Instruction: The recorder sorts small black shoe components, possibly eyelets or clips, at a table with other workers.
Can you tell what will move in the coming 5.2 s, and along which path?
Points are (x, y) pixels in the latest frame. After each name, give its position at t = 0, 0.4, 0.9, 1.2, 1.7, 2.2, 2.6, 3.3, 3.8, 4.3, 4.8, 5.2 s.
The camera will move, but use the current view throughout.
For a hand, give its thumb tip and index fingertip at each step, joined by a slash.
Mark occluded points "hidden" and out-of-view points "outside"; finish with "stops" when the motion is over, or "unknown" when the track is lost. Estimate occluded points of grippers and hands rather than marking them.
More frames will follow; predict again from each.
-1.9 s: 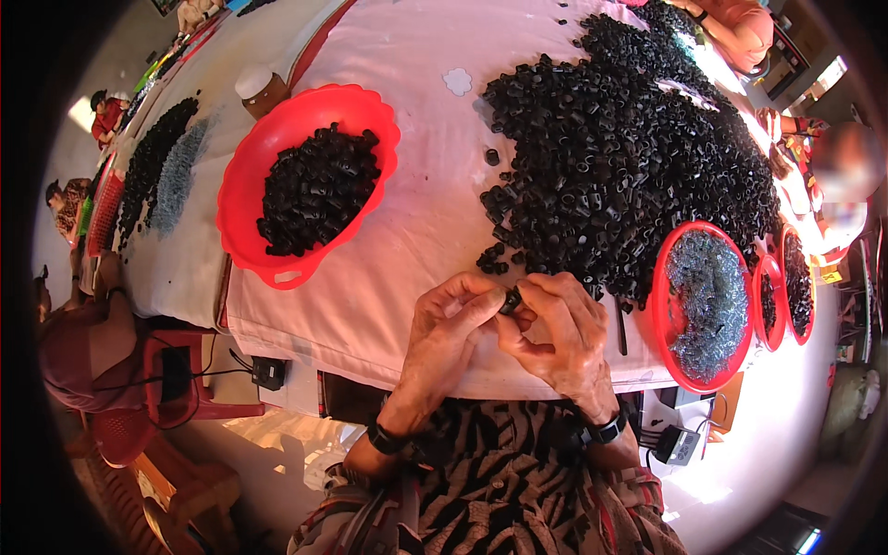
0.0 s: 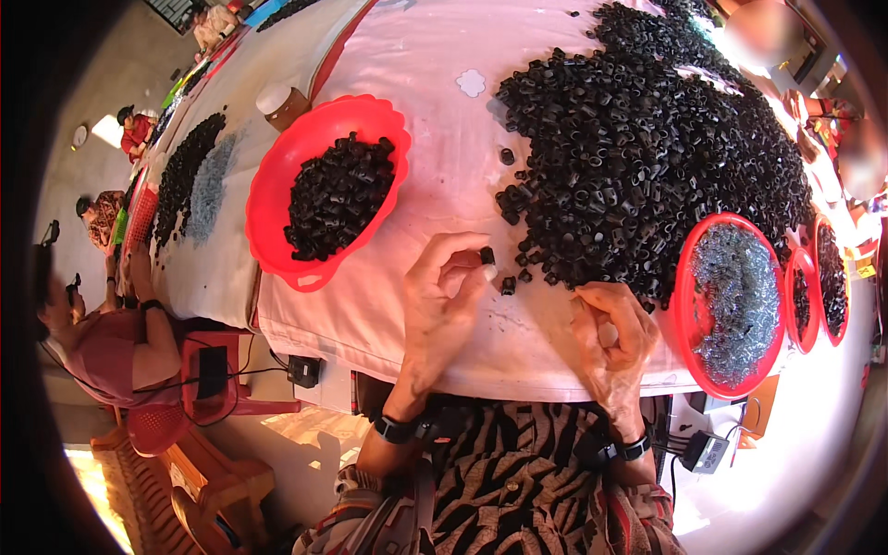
black plastic cap: (487, 257) (503, 283) (501, 296) (516, 295) (510, 301) (513, 300) (511, 301) hidden hidden hidden hidden hidden
left hand: (491, 273)/(490, 243) (496, 293)/(507, 268) (497, 307)/(507, 290) (510, 300)/(522, 285) (506, 309)/(518, 291) (509, 312)/(519, 293) (507, 312)/(519, 290) (510, 315)/(519, 306) (549, 324)/(553, 304) (537, 316)/(543, 301) stops
right hand: (583, 304)/(587, 293) (595, 310)/(593, 299) (720, 322)/(717, 309) (740, 323)/(739, 309) (704, 328)/(705, 313) (703, 322)/(697, 312) (701, 322)/(693, 315) (696, 326)/(698, 315) (568, 325)/(569, 305) (560, 324)/(562, 304) (560, 316)/(557, 307) (555, 326)/(558, 305)

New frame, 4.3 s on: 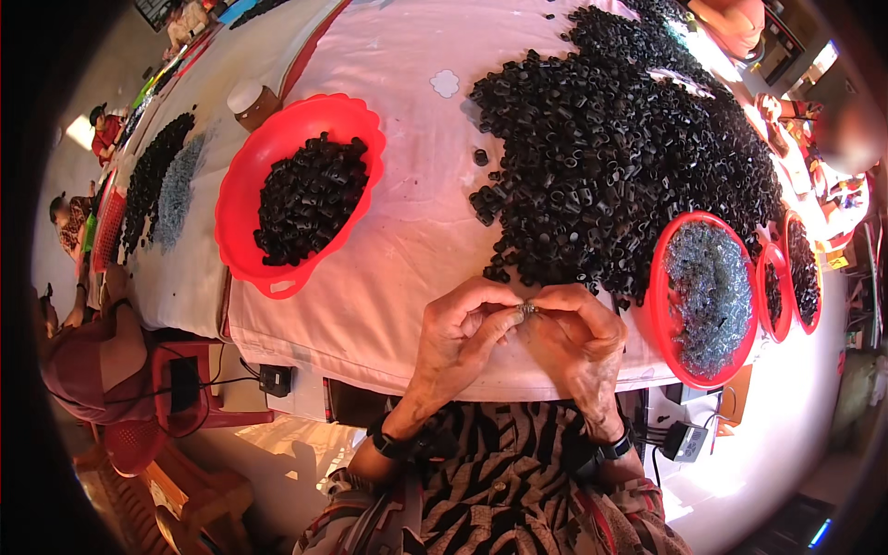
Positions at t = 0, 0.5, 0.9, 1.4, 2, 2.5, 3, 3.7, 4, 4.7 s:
black plastic cap: hidden hidden hidden hidden (479, 312) (484, 308) (489, 304) (490, 305) (490, 306) (446, 278)
small metal spring: (527, 308) (524, 314) (525, 310) (545, 308) (535, 310) (526, 312) (552, 296) (511, 299) hidden hidden
left hand: (513, 317)/(518, 302) (513, 321)/(519, 305) (512, 317)/(517, 304) (488, 302)/(496, 290) (495, 309)/(498, 287) (515, 317)/(519, 305) (504, 304)/(504, 279) (485, 319)/(481, 283) (487, 323)/(486, 285) (444, 292)/(444, 267)
right hand: (535, 324)/(538, 304) (535, 316)/(532, 307) (531, 326)/(534, 306) (555, 313)/(556, 303) (532, 313)/(525, 299) (534, 327)/(539, 293) (562, 305)/(564, 286) (529, 309)/(523, 291) (517, 312)/(505, 297) (533, 284)/(519, 275)

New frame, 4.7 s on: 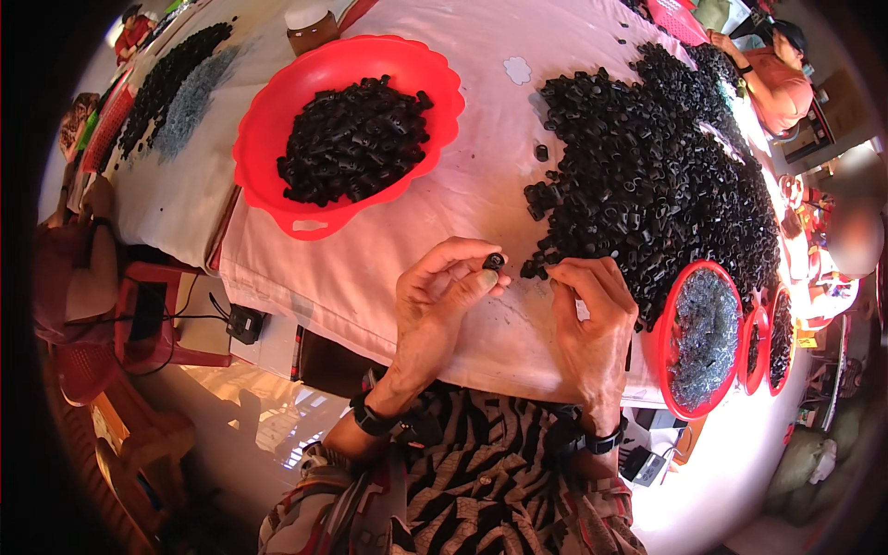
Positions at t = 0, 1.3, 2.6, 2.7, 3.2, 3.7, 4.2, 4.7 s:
black plastic cap: (494, 261) (551, 305) stops
left hand: (488, 274)/(495, 250) (541, 318)/(549, 299) (535, 311)/(542, 298) stops
right hand: (567, 287)/(560, 276) (566, 312)/(578, 294) (548, 319)/(566, 296) (539, 323)/(564, 294) (546, 317)/(567, 294) (539, 318)/(561, 291) stops

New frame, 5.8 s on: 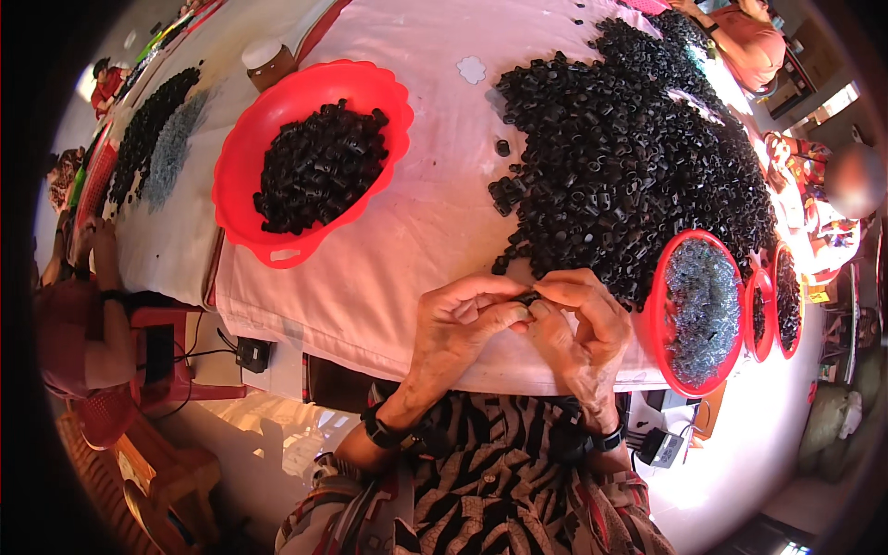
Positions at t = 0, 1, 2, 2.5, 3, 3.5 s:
black plastic cap: (526, 298) (511, 291) stops
right hand: (538, 311)/(542, 288) (529, 304)/(529, 287) (521, 317)/(532, 302) (543, 302)/(545, 292) (533, 307)/(542, 291) (535, 308)/(540, 292)

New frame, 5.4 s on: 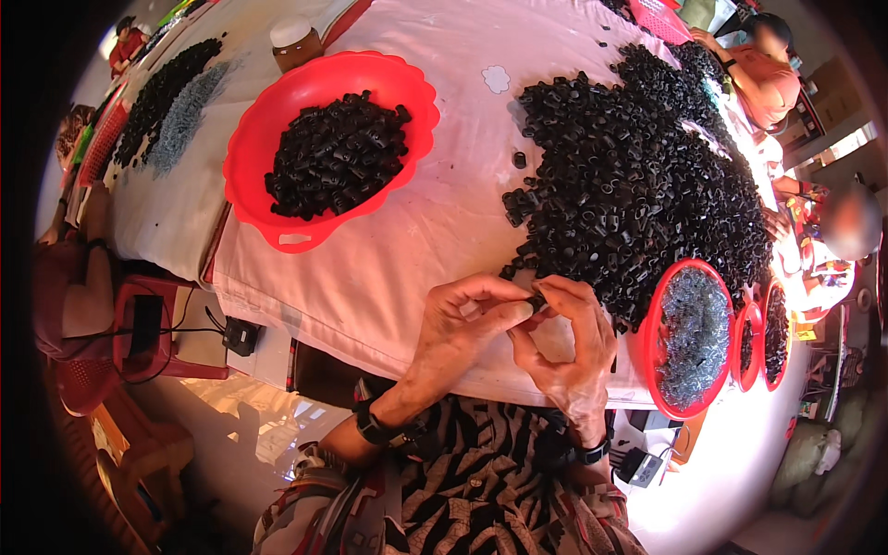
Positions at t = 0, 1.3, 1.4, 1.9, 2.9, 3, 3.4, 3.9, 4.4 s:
black plastic cap: hidden hidden hidden hidden (473, 278) (478, 296) (482, 291) (503, 291) (524, 302)
left hand: (519, 309)/(527, 299) (521, 323)/(523, 306) (518, 323)/(521, 304) (349, 166)/(346, 131) (471, 287)/(484, 268) (475, 300)/(487, 283) (471, 297)/(475, 277) (492, 298)/(497, 281) (512, 309)/(520, 291)
right hand: (525, 323)/(542, 290) (528, 330)/(551, 300) (545, 332)/(568, 312) (575, 319)/(583, 308) (586, 321)/(594, 314) (582, 324)/(589, 317) (522, 315)/(523, 301) (536, 319)/(543, 304) (542, 323)/(553, 316)

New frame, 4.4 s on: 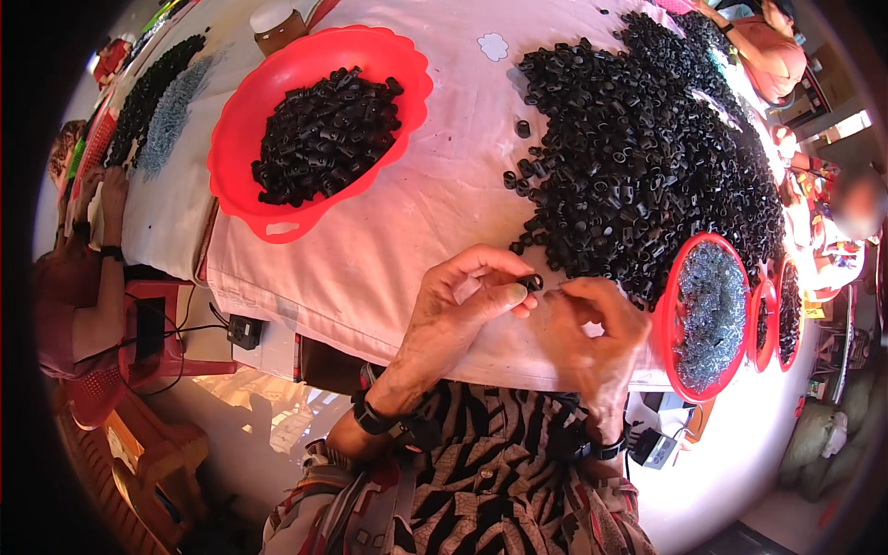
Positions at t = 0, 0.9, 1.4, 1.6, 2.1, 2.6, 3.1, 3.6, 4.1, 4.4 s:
black plastic cap: (530, 283) (534, 290) (474, 249) (475, 251) (487, 256) (538, 284) (542, 291) (541, 287) stops
left hand: (518, 291)/(526, 271) (526, 303)/(531, 281) (465, 263)/(470, 235) (466, 266)/(470, 238) (480, 268)/(483, 243) (527, 293)/(533, 277) (534, 300)/(540, 284) (532, 295)/(537, 278) (531, 289)/(535, 280) (525, 288)/(530, 283)
right hand: (551, 305)/(562, 297) (552, 302)/(554, 290) (536, 268)/(526, 254) (525, 270)/(521, 260) (532, 274)/(536, 267) (557, 294)/(572, 272) (556, 295)/(568, 282) (556, 288)/(562, 274) (532, 308)/(558, 274) (530, 301)/(554, 276)

